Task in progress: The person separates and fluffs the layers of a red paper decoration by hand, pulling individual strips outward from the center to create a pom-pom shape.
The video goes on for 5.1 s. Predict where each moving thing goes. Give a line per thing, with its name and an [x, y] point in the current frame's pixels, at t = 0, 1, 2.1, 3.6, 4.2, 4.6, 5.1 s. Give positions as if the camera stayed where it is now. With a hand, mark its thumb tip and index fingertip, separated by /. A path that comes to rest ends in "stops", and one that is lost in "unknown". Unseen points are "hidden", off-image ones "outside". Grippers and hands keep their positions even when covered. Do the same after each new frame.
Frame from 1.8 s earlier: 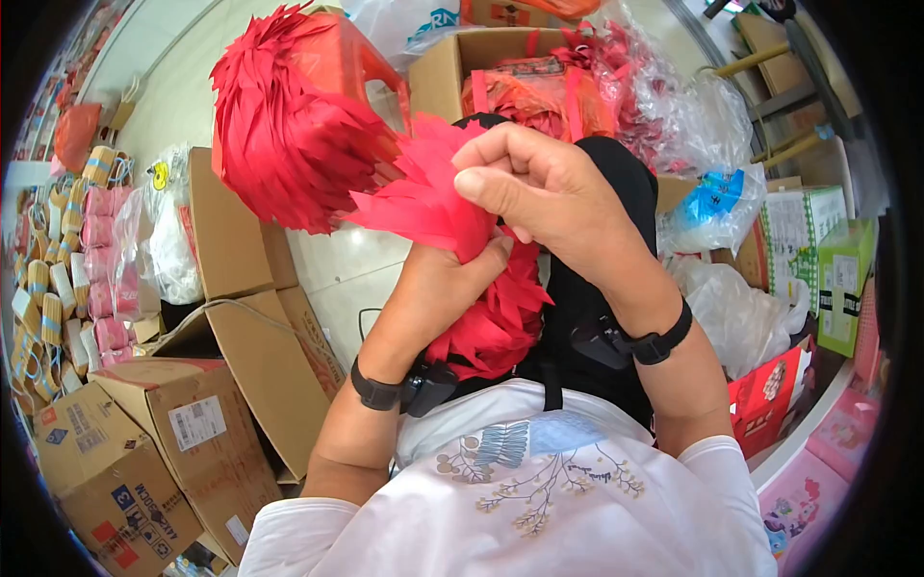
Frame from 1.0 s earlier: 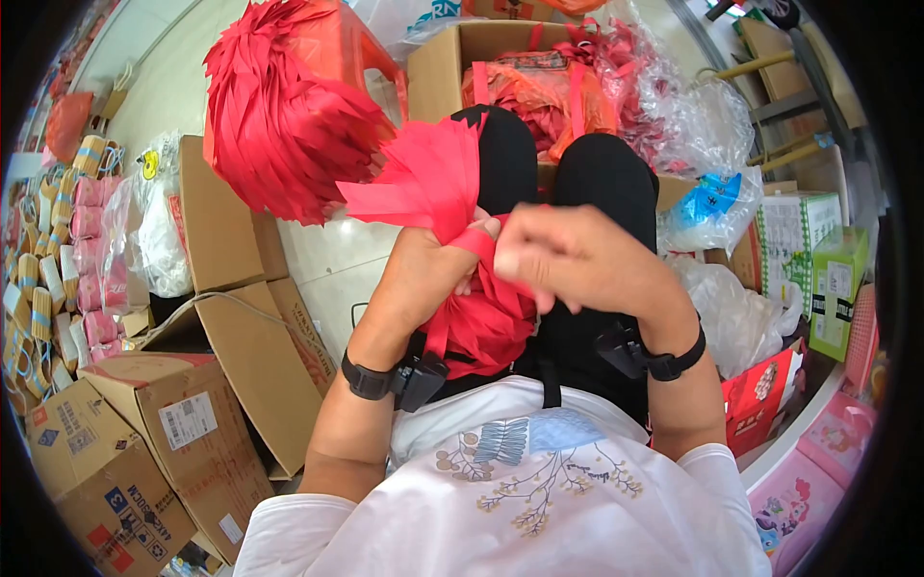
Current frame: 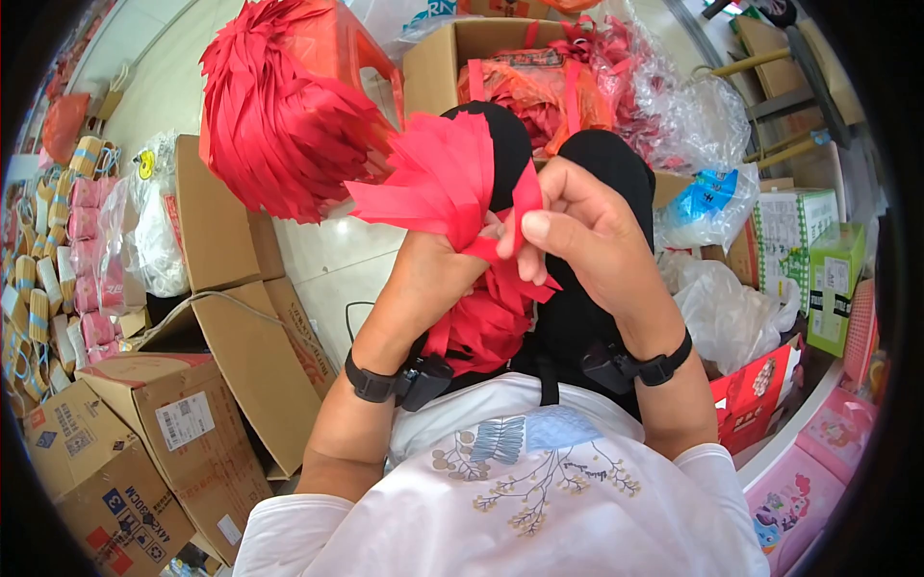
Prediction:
bundle of red paper strips: [459, 235] [472, 242] [468, 244] [472, 242] [475, 243] [476, 246] [485, 242]
left hand: [498, 229]/[499, 226] [507, 241]/[503, 221] [501, 222]/[502, 234] [511, 238]/[502, 239] [512, 240]/[508, 227] [519, 248]/[511, 220] [512, 246]/[509, 222]
right hand: [526, 222]/[537, 230] [490, 215]/[509, 217] [514, 273]/[522, 260] [523, 227]/[530, 219] [519, 210]/[529, 199] [483, 212]/[504, 186] [526, 198]/[539, 203]

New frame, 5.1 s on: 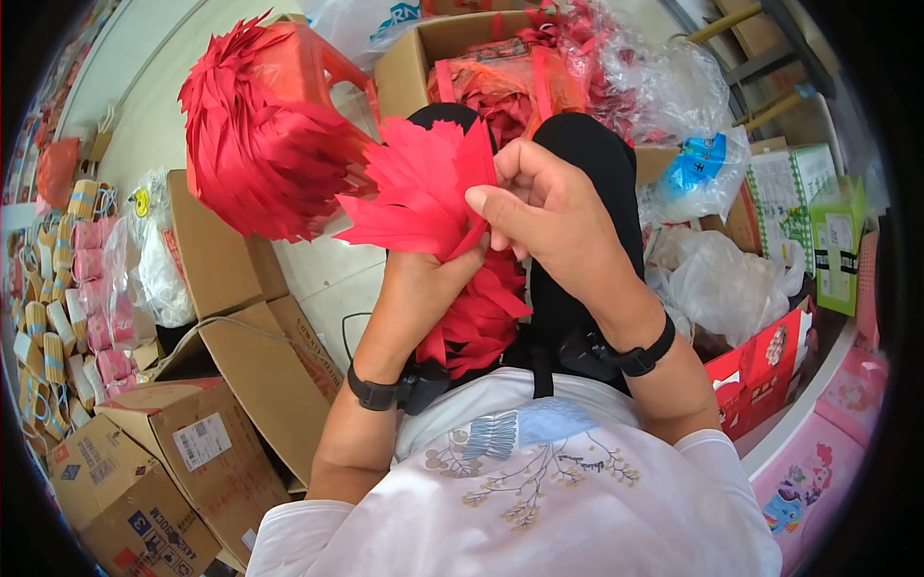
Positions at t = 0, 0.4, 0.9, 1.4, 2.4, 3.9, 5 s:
bundle of red paper strips: [448, 242] [448, 241] [444, 236] [440, 237] [440, 237] [435, 240] [424, 240]
left hand: [480, 242]/[476, 218] [479, 239]/[476, 225] [472, 239]/[476, 229] [465, 246]/[470, 236] [464, 242]/[467, 240] [472, 240]/[469, 231] [465, 239]/[464, 231]
right hand: [475, 194]/[492, 196] [475, 193]/[495, 199] [476, 184]/[480, 174] [465, 204]/[469, 180] [479, 222]/[475, 208] [467, 211]/[473, 210] [468, 214]/[476, 199]

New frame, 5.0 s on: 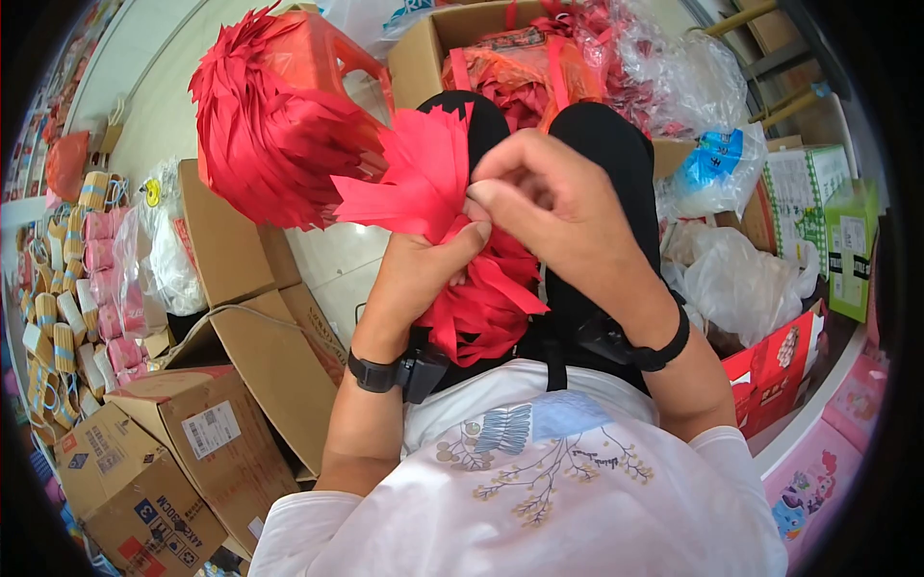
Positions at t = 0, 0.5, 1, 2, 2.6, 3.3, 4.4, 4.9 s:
bundle of red paper strips: [439, 229] [434, 230] [436, 231] [417, 221] [448, 230] [438, 231] [441, 226] [455, 226]
right hand: [485, 203]/[493, 188] [437, 213]/[468, 201] [439, 213]/[470, 204] [428, 222]/[448, 184] [503, 213]/[509, 217] [479, 240]/[486, 203] [492, 224]/[488, 220] [470, 174]/[475, 156]

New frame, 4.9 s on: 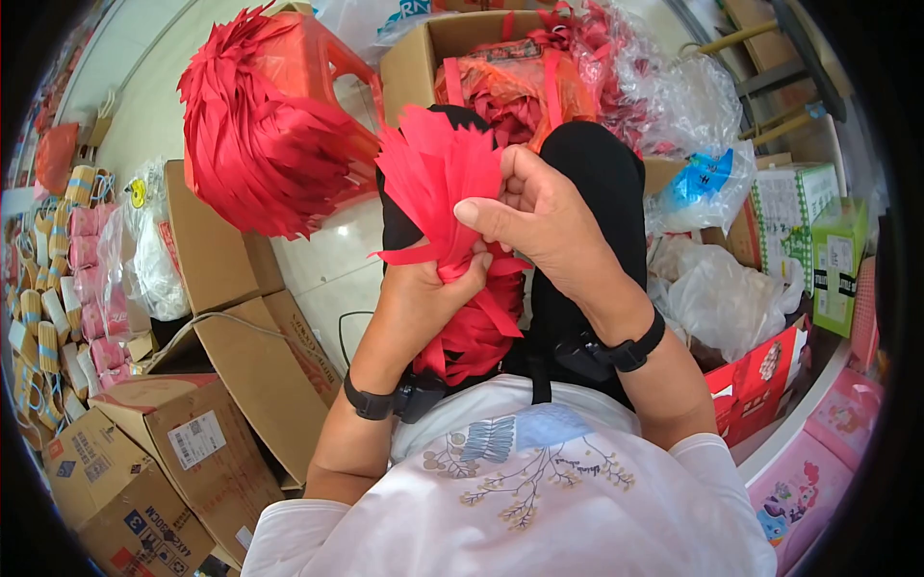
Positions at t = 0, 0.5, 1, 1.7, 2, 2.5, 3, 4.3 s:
bundle of red paper strips: [448, 252] [447, 246] [449, 243] [445, 246] [445, 247] [446, 247] [447, 247] [429, 244]
left hand: [483, 266]/[481, 249] [479, 259]/[481, 243] [486, 251]/[480, 243] [479, 254]/[476, 246] [478, 254]/[477, 247] [477, 255]/[475, 250] [476, 254]/[478, 239] [468, 251]/[464, 249]
right hand: [466, 204]/[471, 183] [496, 200]/[493, 199] [498, 196]/[501, 167] [502, 207]/[497, 194] [505, 207]/[505, 200] [512, 206]/[512, 199] [516, 200]/[511, 194] [493, 219]/[493, 218]

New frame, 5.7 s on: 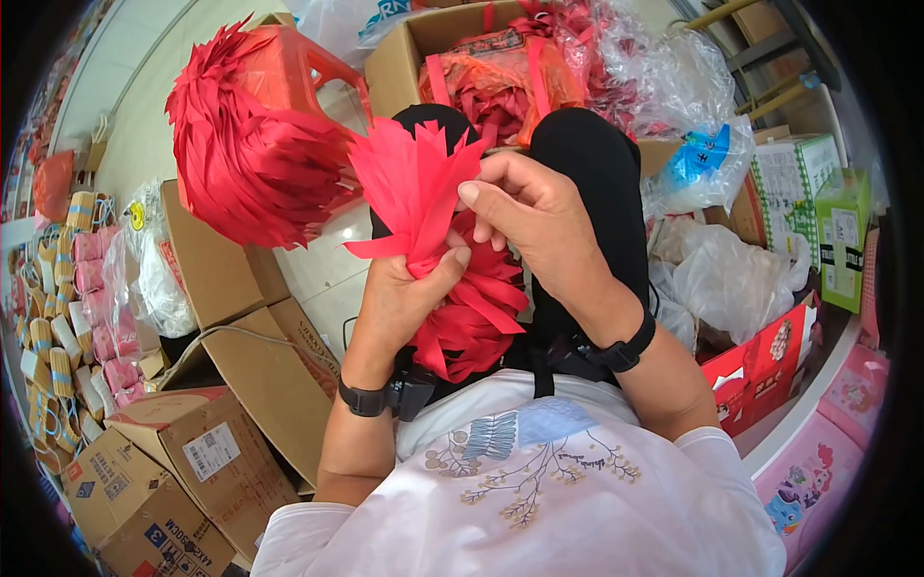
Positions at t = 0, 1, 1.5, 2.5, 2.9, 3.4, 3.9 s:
right hand: [469, 189]/[466, 196] [488, 188]/[476, 181] [485, 212]/[475, 204] [478, 164]/[475, 164] [485, 167]/[479, 162] [466, 173]/[440, 162] [483, 207]/[479, 213]

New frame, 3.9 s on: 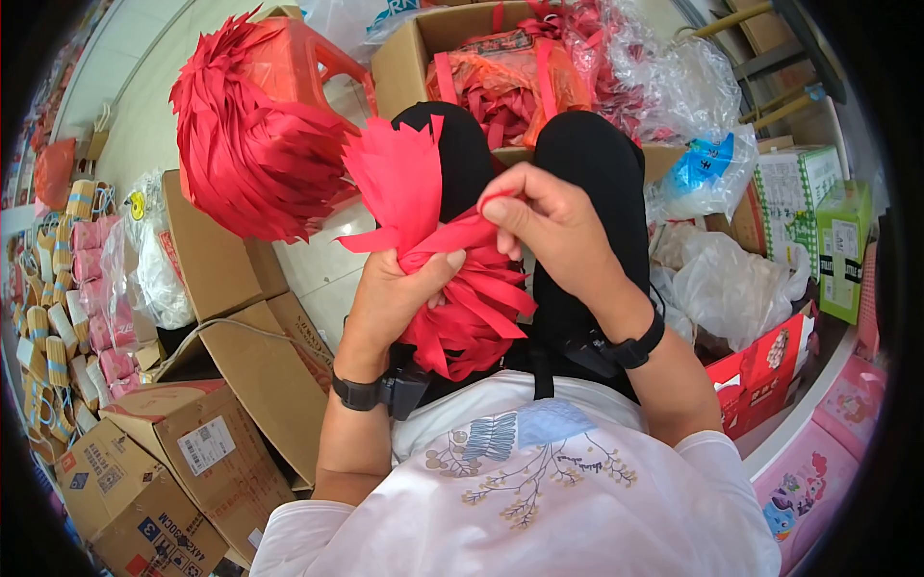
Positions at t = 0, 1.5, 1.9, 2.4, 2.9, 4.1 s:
right hand: [491, 207]/[487, 213] [502, 198]/[494, 194] [463, 171]/[445, 169] [481, 217]/[486, 215] [485, 156]/[463, 136] [482, 146]/[457, 140]

